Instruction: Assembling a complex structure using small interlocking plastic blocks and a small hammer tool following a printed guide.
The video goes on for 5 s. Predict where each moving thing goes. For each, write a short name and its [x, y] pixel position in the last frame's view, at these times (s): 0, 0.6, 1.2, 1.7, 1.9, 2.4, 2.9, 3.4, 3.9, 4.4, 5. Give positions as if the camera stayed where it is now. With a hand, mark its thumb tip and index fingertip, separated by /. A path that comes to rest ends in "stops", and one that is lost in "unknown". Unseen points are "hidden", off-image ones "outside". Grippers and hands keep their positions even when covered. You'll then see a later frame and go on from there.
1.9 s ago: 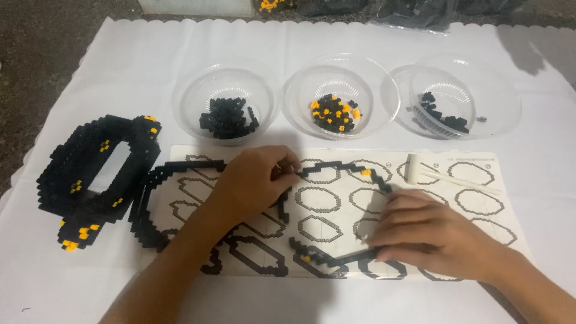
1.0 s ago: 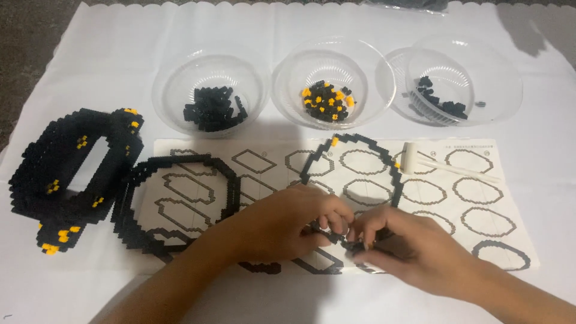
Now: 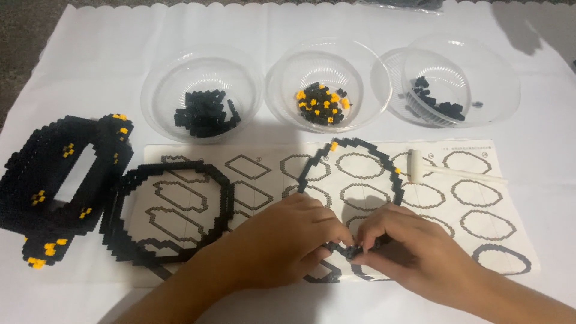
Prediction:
thin black block ring with yellow corners: [350, 195] [348, 196] [350, 195] [349, 195] [350, 196] [351, 195] [350, 195] [349, 196] [349, 197] [336, 214] [330, 221]
small white hammer: [451, 173] [451, 173] [451, 173] [451, 173] [451, 173] [451, 173] [451, 173] [451, 173] [451, 173] [451, 173] [396, 194]
left hand: [323, 252]/[345, 245] [318, 265]/[353, 248] [326, 252]/[343, 242] [327, 253]/[344, 243] [328, 254]/[343, 245] [327, 253]/[340, 246] [328, 253]/[339, 246] [329, 248]/[333, 258] [329, 246]/[330, 257] [276, 203]/[295, 192] [278, 193]/[286, 184]
right hand: [356, 260]/[367, 252] [356, 261]/[368, 252] [360, 253]/[367, 252] [359, 256]/[370, 244] [360, 255]/[371, 245] [360, 254]/[370, 245] [360, 255]/[369, 246] [359, 255]/[367, 246] [358, 257]/[363, 248] [477, 211]/[472, 183] [454, 209]/[428, 194]

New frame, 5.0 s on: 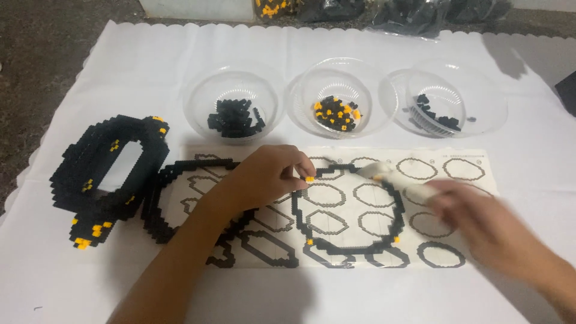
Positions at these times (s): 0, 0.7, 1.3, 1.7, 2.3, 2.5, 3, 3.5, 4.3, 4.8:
thin black block ring with yellow corners: [347, 209] [345, 210] [350, 209] [353, 211] [349, 200] [334, 162] [352, 167] [377, 144] stops
small white hammer: [405, 184] [335, 223] [470, 220] [440, 188] hidden hidden hidden hidden hidden hidden
left hand: [303, 185]/[310, 178] [303, 186]/[311, 178] [304, 185]/[311, 177] [304, 184]/[314, 177] [311, 150]/[307, 132] [269, 138]/[278, 119] [287, 129]/[279, 110] [303, 139]/[304, 125] [308, 145]/[305, 136] [309, 146]/[308, 136]
right hand: [452, 202]/[430, 191] [368, 238]/[340, 213] [494, 247]/[476, 229] [484, 229]/[467, 200] [436, 213]/[414, 195] [402, 169]/[388, 175] [421, 159]/[412, 148] [442, 145]/[436, 135] stops

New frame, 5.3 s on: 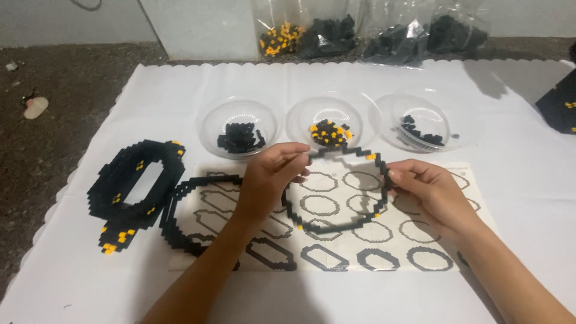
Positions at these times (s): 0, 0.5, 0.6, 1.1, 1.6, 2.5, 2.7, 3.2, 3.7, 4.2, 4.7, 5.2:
thin black block ring with yellow corners: [337, 189] [335, 194] [335, 195] [341, 180] [345, 170] [342, 178] [341, 190] [347, 207] [347, 207] [350, 209] [362, 213] [358, 229]
left hand: [304, 158]/[310, 151] [305, 161]/[308, 156] [303, 159]/[306, 155] [291, 151]/[300, 147] [291, 155]/[298, 147] [291, 163]/[297, 158] [295, 173]/[299, 164] [300, 184]/[301, 173] [304, 193]/[306, 176] [208, 234]/[208, 205] [149, 221]/[67, 181] [143, 207]/[66, 176]
right hand: [393, 175]/[383, 171] [391, 177]/[385, 173] [390, 177]/[383, 174] [399, 170]/[393, 164] [403, 164]/[395, 159] [400, 168]/[392, 162] [395, 179]/[383, 170] [421, 166]/[418, 184] [409, 171]/[404, 171] [392, 197]/[389, 183] [401, 202]/[391, 178] [395, 211]/[381, 188]

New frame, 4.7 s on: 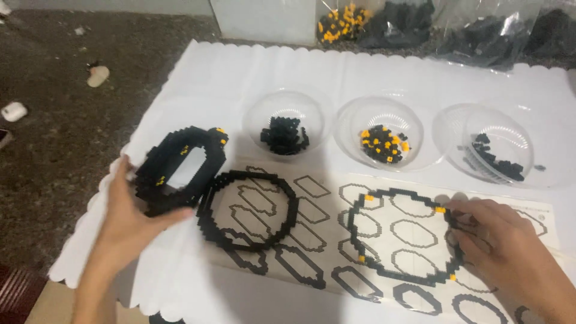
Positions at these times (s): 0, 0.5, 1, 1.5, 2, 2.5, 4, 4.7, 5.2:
thin black block ring with yellow corners: [407, 237] [401, 255] [410, 279] [533, 269] [517, 275] [539, 274] [529, 290] stops
small white hammer: hidden hidden hidden [519, 235] [519, 235] [519, 235] [519, 235] outside outside
large hollow black and yellow block structure: [178, 171] [173, 168] [182, 175] [351, 233] [371, 243] [373, 245] [372, 238] [370, 192] [386, 203]
left hand: [189, 210]/[121, 159] [185, 196]/[120, 157] [190, 237]/[129, 152] [334, 288]/[321, 193] [354, 290]/[347, 203] [349, 303]/[350, 205] [333, 289]/[360, 180] [335, 214]/[347, 165] [346, 225]/[356, 163]
right hand: [457, 236]/[450, 205] [448, 246]/[437, 215] [447, 256]/[429, 219] outside [573, 262]/[573, 236] outside outside/[569, 242] outside outside/[573, 235]

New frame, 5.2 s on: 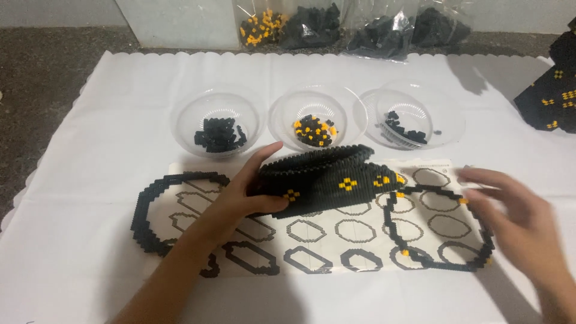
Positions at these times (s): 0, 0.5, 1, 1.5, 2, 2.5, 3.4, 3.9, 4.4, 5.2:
large hollow black and yellow block structure: [322, 182] [324, 186] [331, 190] [334, 193] [335, 198] [362, 178] [363, 169] [331, 181] [330, 184] [347, 169]
left hand: [284, 203]/[286, 146] [288, 208]/[295, 153] [295, 218]/[305, 159] [296, 230]/[296, 149] [296, 229]/[300, 155] [276, 191]/[276, 143] [294, 194]/[288, 144] [297, 199]/[295, 148] [266, 181]/[273, 168] [237, 235]/[242, 215]
right hand: [468, 194]/[462, 176] [364, 217]/[374, 141] [378, 218]/[370, 158] [371, 215]/[381, 152] [374, 218]/[385, 157] [392, 224]/[406, 137] [394, 211]/[411, 136] [368, 213]/[367, 151] [365, 212]/[362, 153] [374, 203]/[379, 144]

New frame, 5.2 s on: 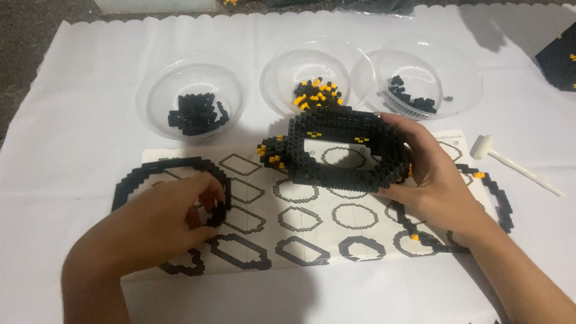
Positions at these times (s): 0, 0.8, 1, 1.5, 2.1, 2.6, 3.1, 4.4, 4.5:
large hollow black and yellow block structure: [342, 150] [345, 154] [345, 155] [343, 156] [343, 160] [358, 140] [356, 145] [367, 137] [367, 137]
plain black block ring: [168, 205] [51, 214] [63, 230] [65, 239] [59, 242] [58, 243] [61, 243] [321, 232] [321, 232]
left hand: [215, 235]/[221, 210] [106, 249]/[111, 218] [110, 260]/[111, 229] [114, 256]/[118, 232] [107, 264]/[100, 241] [111, 257]/[104, 241] [90, 279]/[92, 252] [341, 290]/[334, 271] [333, 282]/[331, 265]
right hand: [374, 190]/[380, 119] [378, 193]/[383, 122] [379, 193]/[382, 122] [377, 196]/[379, 123] [376, 198]/[378, 126] [391, 183]/[398, 109] [389, 187]/[396, 112] [398, 185]/[412, 106] [398, 184]/[411, 107]

